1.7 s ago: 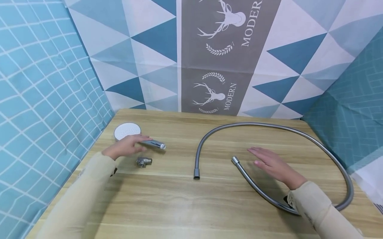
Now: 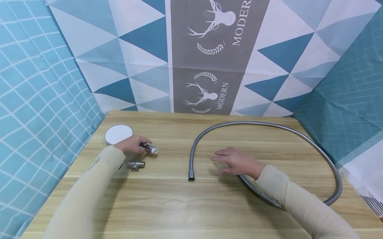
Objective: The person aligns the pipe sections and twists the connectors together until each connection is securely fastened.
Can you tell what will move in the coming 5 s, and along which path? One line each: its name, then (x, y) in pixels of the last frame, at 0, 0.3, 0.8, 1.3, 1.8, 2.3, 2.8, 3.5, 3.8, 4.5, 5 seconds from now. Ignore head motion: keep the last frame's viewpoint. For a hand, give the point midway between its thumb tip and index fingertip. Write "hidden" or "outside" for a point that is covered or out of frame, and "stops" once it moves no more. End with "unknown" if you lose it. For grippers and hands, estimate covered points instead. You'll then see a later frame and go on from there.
white and chrome shower head: (124, 135) (123, 136) (107, 142) (109, 142) (105, 139) (104, 138) (101, 138) (106, 139) (107, 137) (101, 135) (100, 134)
left hand: (144, 150) (145, 149) (145, 141) (150, 134) (149, 129) (149, 131) (148, 130) (157, 134) (159, 135) (156, 134) (155, 134)
right hand: (214, 167) (209, 167) (201, 167) (189, 172) (188, 177) (182, 179) (169, 171) (177, 134) (176, 135) (173, 135) (172, 137)

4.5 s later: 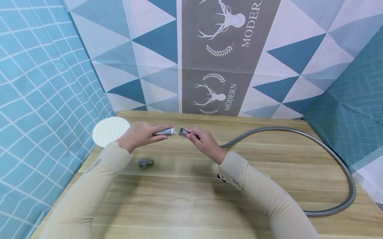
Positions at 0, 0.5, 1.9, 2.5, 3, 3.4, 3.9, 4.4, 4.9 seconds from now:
white and chrome shower head: (116, 132) (114, 131) (112, 124) stops
right hand: (182, 134) (181, 136) (177, 137) (181, 140) (181, 138) (181, 140) (181, 139) (181, 140) (181, 143)

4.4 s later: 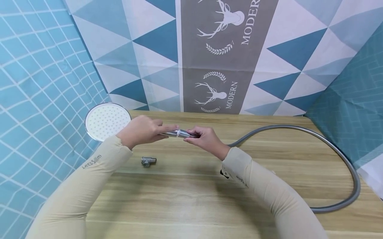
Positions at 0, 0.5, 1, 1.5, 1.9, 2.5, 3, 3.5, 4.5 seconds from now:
right hand: (182, 138) (182, 141) (182, 142) (183, 141) (184, 146) (182, 143) (183, 147) (183, 144) (183, 143)

